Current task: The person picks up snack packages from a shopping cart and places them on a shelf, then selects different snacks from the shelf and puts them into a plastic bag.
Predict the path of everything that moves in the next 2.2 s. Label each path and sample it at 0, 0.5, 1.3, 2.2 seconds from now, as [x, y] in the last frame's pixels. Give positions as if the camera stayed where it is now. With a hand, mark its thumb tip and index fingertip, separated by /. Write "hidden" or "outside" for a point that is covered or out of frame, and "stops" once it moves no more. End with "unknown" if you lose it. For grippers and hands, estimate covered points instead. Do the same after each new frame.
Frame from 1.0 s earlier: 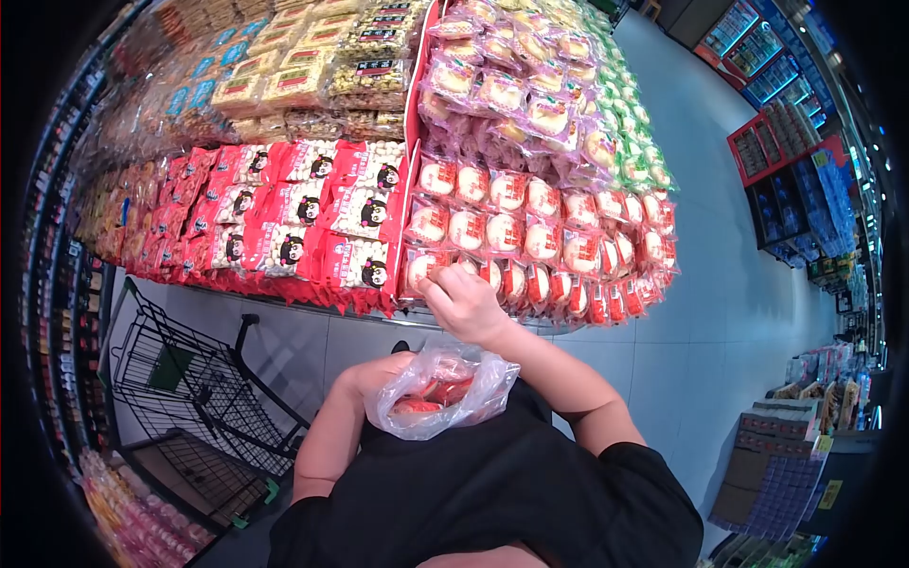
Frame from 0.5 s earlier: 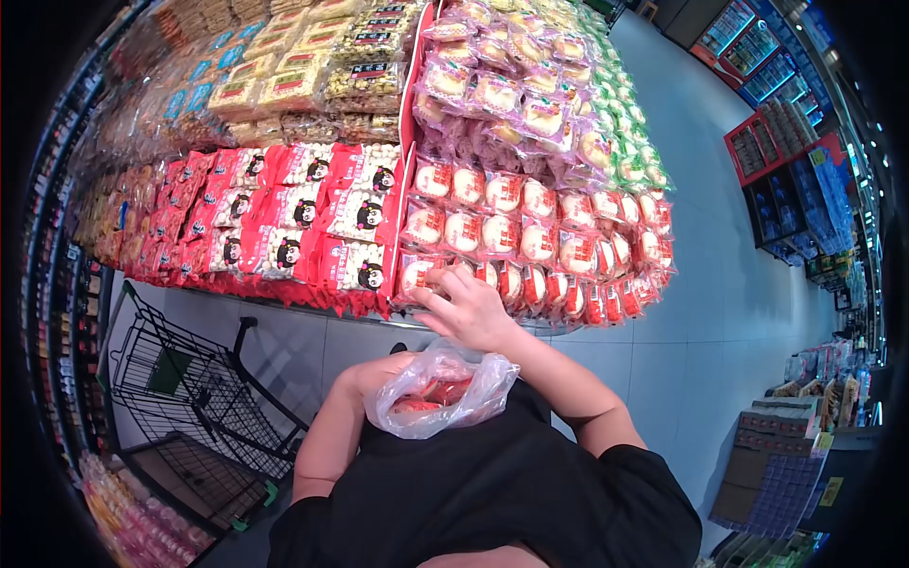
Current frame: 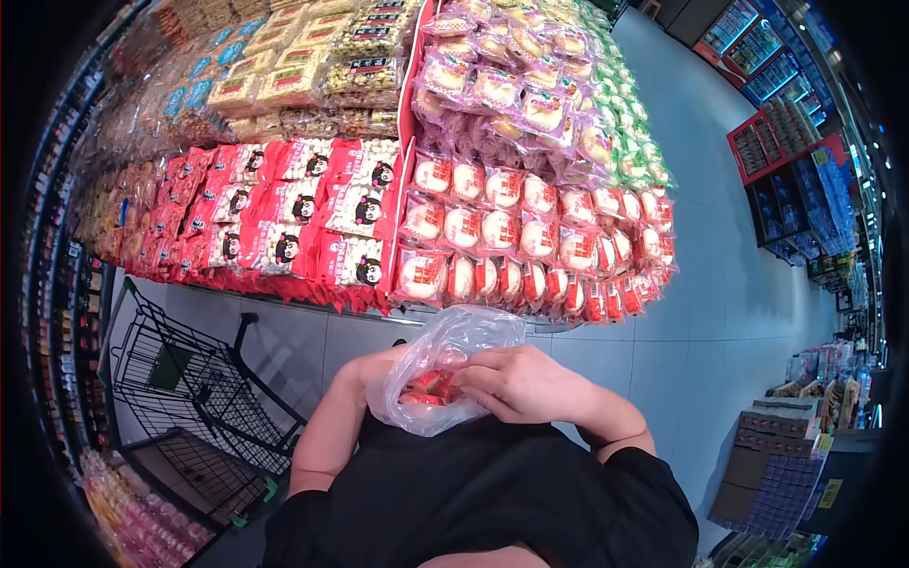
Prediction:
clear plastic bag of snacks: [440, 372] [447, 382] [459, 375] [450, 373]
round cake in red and clear wrapper: [442, 382] [448, 384] [515, 320] [470, 278]
left hand: [448, 368]/[467, 370] [440, 383]/[465, 363] [432, 376]/[468, 349] [435, 375]/[469, 366]
right hand: [473, 396]/[464, 383] [485, 394]/[465, 376] [559, 297]/[542, 292] [490, 249]/[488, 257]

